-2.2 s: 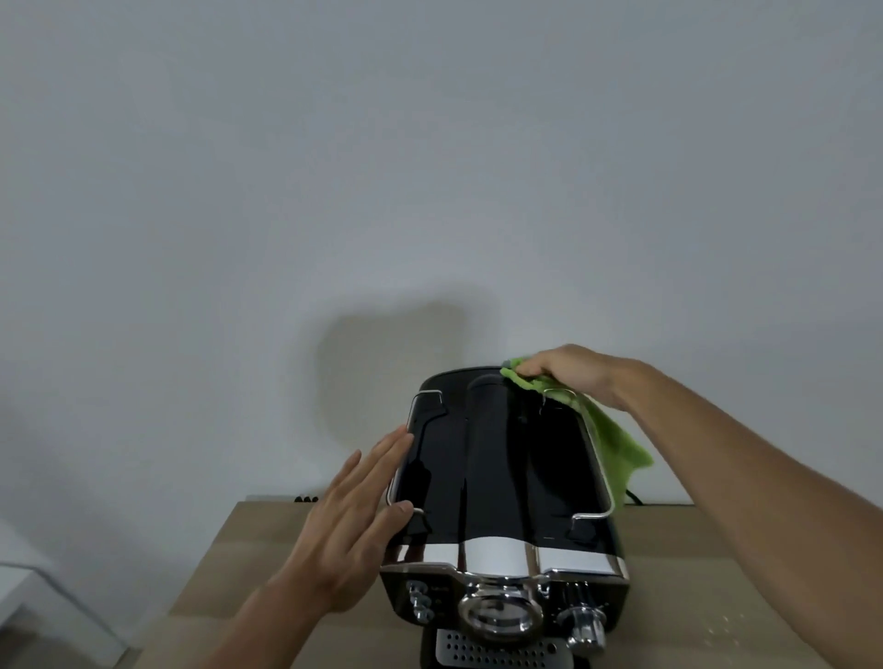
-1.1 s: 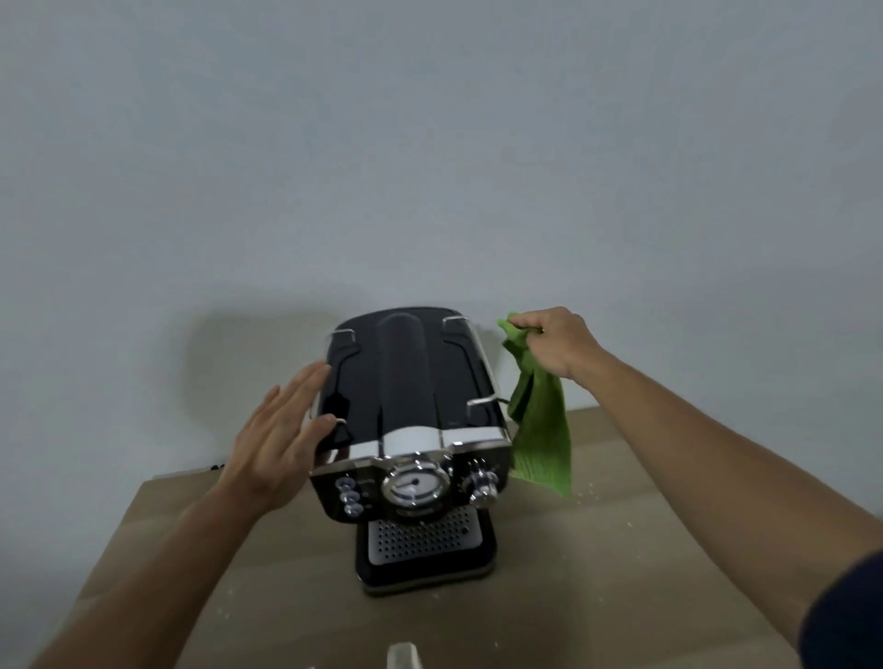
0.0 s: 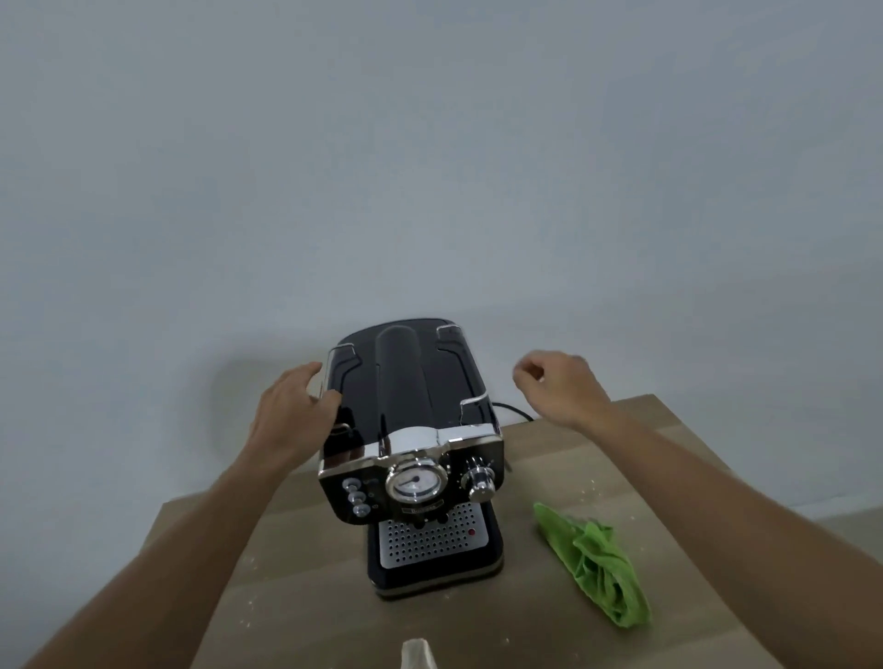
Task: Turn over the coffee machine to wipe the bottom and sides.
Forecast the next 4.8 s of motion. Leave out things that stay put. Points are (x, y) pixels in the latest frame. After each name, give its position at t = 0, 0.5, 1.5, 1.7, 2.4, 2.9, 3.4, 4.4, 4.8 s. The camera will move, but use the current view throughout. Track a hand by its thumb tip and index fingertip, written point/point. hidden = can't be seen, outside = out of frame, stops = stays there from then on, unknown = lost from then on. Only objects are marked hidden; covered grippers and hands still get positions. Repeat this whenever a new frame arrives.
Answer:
black espresso coffee machine: (413, 452) (415, 451) (389, 422) (386, 425) (387, 443) (388, 460) (413, 462) stops
green cloth: (597, 563) (597, 563) (597, 563) (597, 563) (597, 563) (597, 563) (597, 563) (615, 566) (590, 434)
left hand: (331, 388)/(319, 360) (316, 387)/(321, 396) (354, 323)/(365, 326) (347, 325)/(355, 320) (355, 413)/(382, 416) (323, 430)/(351, 436) (456, 379)/(439, 367) (486, 380)/(466, 361) (486, 382)/(468, 362)
right hand: (518, 373)/(511, 381) (477, 359)/(476, 376) (351, 417)/(337, 424) (342, 428)/(332, 430) (386, 320)/(362, 319) (427, 330)/(408, 335) (494, 333)/(488, 337) (584, 482)/(600, 512) (590, 366)/(566, 384)

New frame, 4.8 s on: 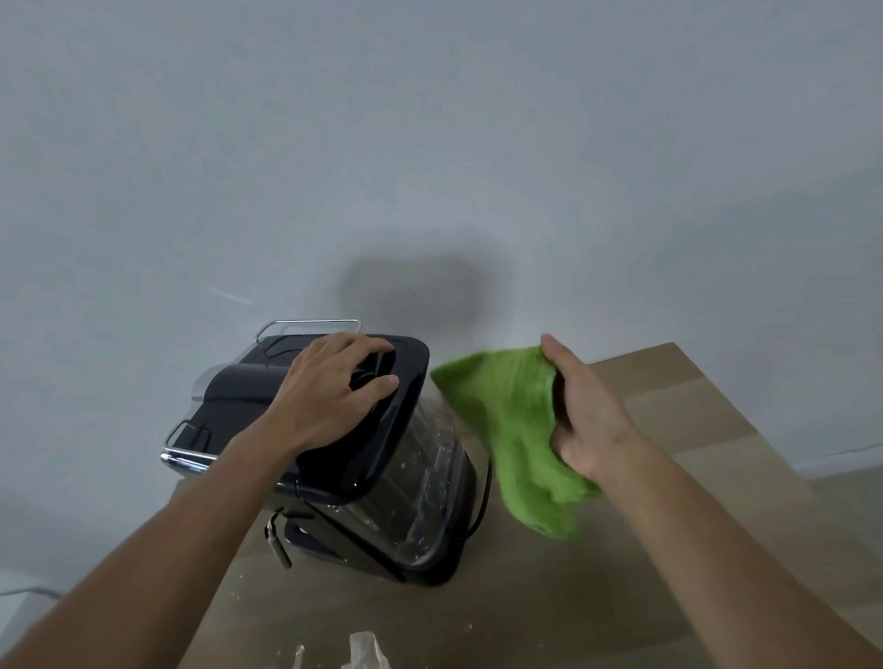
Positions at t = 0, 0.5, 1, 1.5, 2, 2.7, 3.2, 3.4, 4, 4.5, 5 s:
black espresso coffee machine: (342, 452) (343, 438) (347, 425) (344, 419) (337, 425) (333, 424) (327, 426) (324, 428) (308, 426) (314, 421) (296, 418)
green cloth: (521, 430) (475, 416) (483, 464) (506, 471) (448, 422) (445, 419) (442, 475) (439, 455) (425, 453) (459, 512) (399, 487)
left hand: (394, 375)/(393, 345) (392, 371)/(392, 341) (393, 370)/(394, 339) (394, 369)/(393, 339) (393, 369)/(393, 341) (393, 369)/(394, 341) (394, 368)/(394, 342) (394, 371)/(395, 344) (394, 369)/(392, 341) (394, 356)/(390, 331) (395, 358)/(390, 332)
right hand: (530, 342)/(496, 369) (439, 351)/(419, 342) (429, 372)/(412, 398) (450, 412)/(427, 441) (427, 344)/(400, 350) (441, 388)/(419, 386) (438, 381)/(413, 382) (435, 395)/(431, 373) (421, 396)/(421, 365) (452, 411)/(431, 426) (410, 415)/(415, 373)

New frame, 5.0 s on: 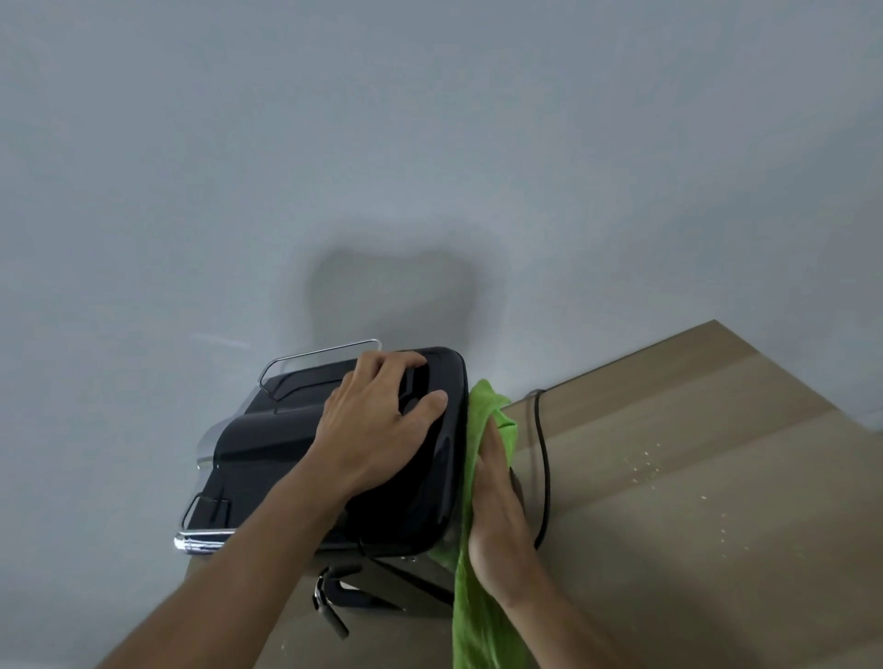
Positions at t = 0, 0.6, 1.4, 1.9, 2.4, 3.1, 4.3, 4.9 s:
black espresso coffee machine: (338, 477) (356, 462) (344, 454) (354, 446) (359, 444) (354, 441) (350, 449) (357, 449)
green cloth: (476, 545) (507, 524) (471, 524) (497, 545) (530, 554) (474, 492) (481, 485) (497, 549)
left hand: (444, 388)/(430, 356) (443, 383)/(421, 337) (445, 374)/(421, 332) (448, 361)/(421, 324) (448, 359)/(421, 322) (451, 349)/(417, 317) stops
right hand: (469, 451)/(466, 401) (488, 412)/(471, 394) (472, 420)/(464, 380) (494, 431)/(474, 420) (496, 413)/(477, 430) (494, 437)/(469, 405) (434, 474)/(454, 424) (488, 522)/(512, 510)

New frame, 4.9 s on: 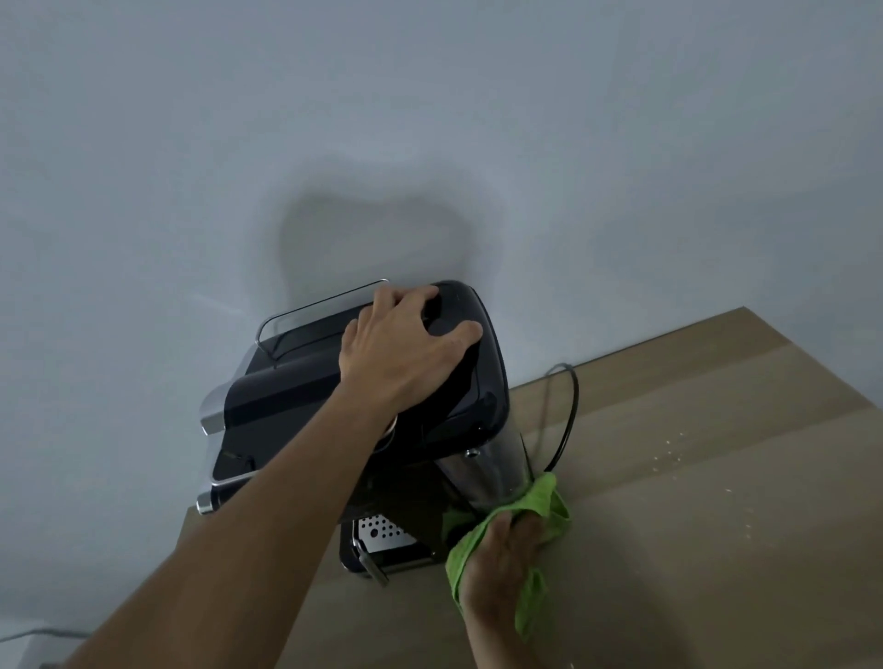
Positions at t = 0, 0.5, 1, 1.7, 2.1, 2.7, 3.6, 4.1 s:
black espresso coffee machine: (373, 425) (370, 430) (372, 422) (376, 426) (377, 433) (376, 446) (387, 453) (375, 447)
green cloth: (513, 535) (514, 568) (590, 479) (585, 462) (571, 480) (589, 542) (619, 577) (619, 577)
left hand: (477, 317)/(440, 280) (474, 315)/(434, 278) (477, 314)/(438, 274) (476, 313)/(434, 278) (476, 318)/(436, 283) (474, 321)/(438, 297) (321, 295)/(324, 273) (309, 300)/(324, 297)
right hand: (506, 508)/(526, 494) (540, 469)/(532, 467) (577, 380)/(580, 392) (604, 369)/(594, 389) (561, 437)/(552, 451) (595, 510)/(598, 509) (471, 501)/(461, 531) (346, 446)/(297, 459)

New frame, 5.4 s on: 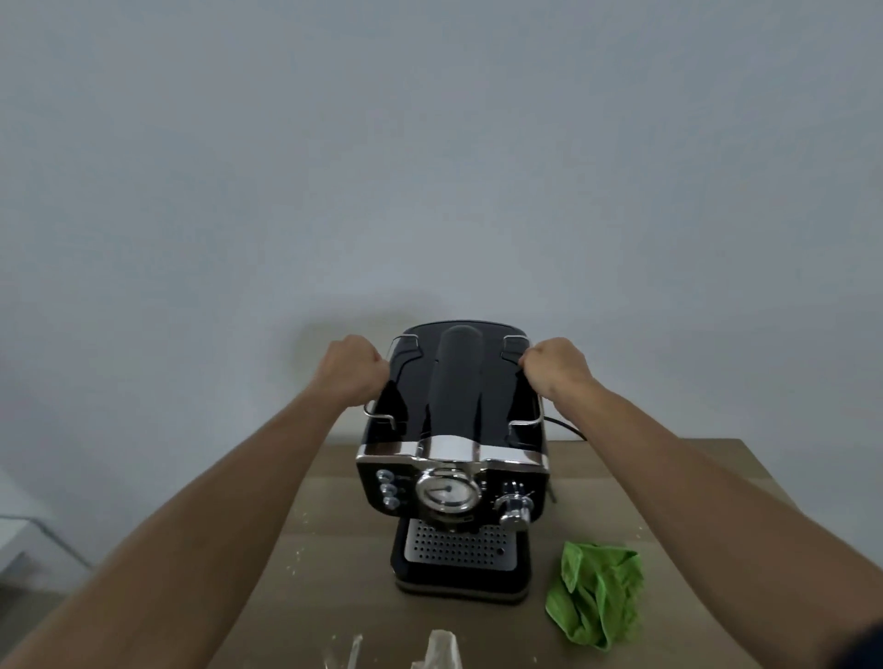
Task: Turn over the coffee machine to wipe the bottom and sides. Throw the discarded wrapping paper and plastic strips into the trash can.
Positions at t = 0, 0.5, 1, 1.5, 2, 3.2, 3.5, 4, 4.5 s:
black espresso coffee machine: (455, 455) (468, 448) (469, 446) (459, 435) stops
crumpled white wrapping paper: (440, 651) (440, 651) (440, 651) (440, 651) (440, 651) outside outside outside outside
clear plastic strips: (349, 652) (349, 652) (349, 652) (349, 652) (349, 652) outside outside outside outside
left hand: (373, 367)/(375, 387) (384, 356)/(396, 376) (386, 356)/(395, 373) (356, 373)/(367, 382) (335, 668)/outside outside outside outside outside
right hand: (531, 355)/(523, 367) (538, 340)/(530, 358) (538, 336)/(532, 330) (565, 358)/(551, 373) (477, 626)/(491, 622) outside outside outside outside

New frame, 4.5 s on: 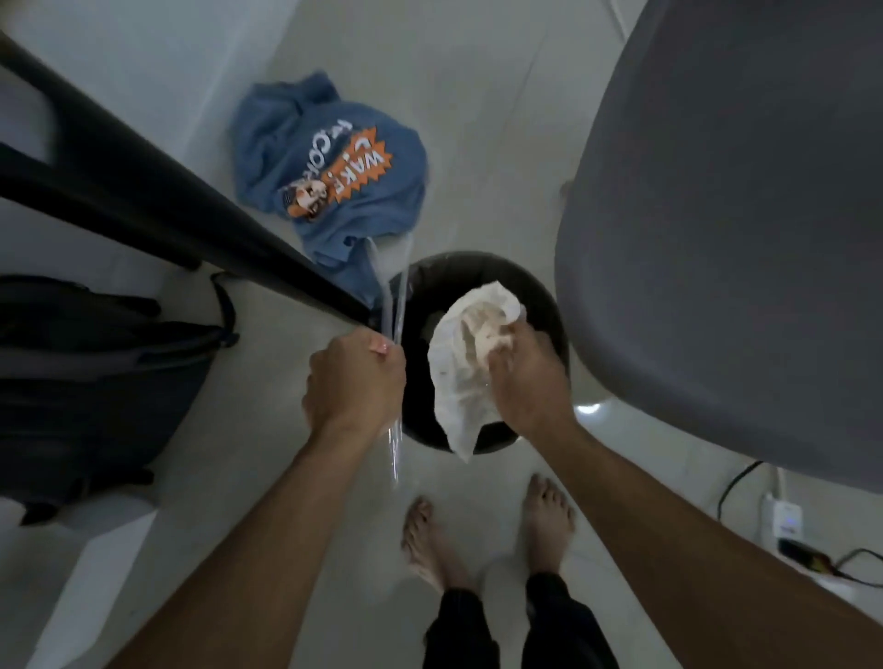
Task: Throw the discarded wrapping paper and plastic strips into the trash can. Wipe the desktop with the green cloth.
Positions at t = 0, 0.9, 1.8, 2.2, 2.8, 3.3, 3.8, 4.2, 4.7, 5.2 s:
crumpled white wrapping paper: (470, 361) (487, 355) (487, 355) hidden hidden hidden hidden hidden hidden hidden
clear plastic strips: (395, 361) (454, 364) hidden hidden hidden hidden hidden hidden hidden hidden
left hand: (386, 345)/(394, 360) (471, 370)/(452, 373) (386, 106)/(356, 160) unknown
right hand: (500, 342)/(507, 314) (500, 379)/(517, 339) (741, 40)/outside unknown

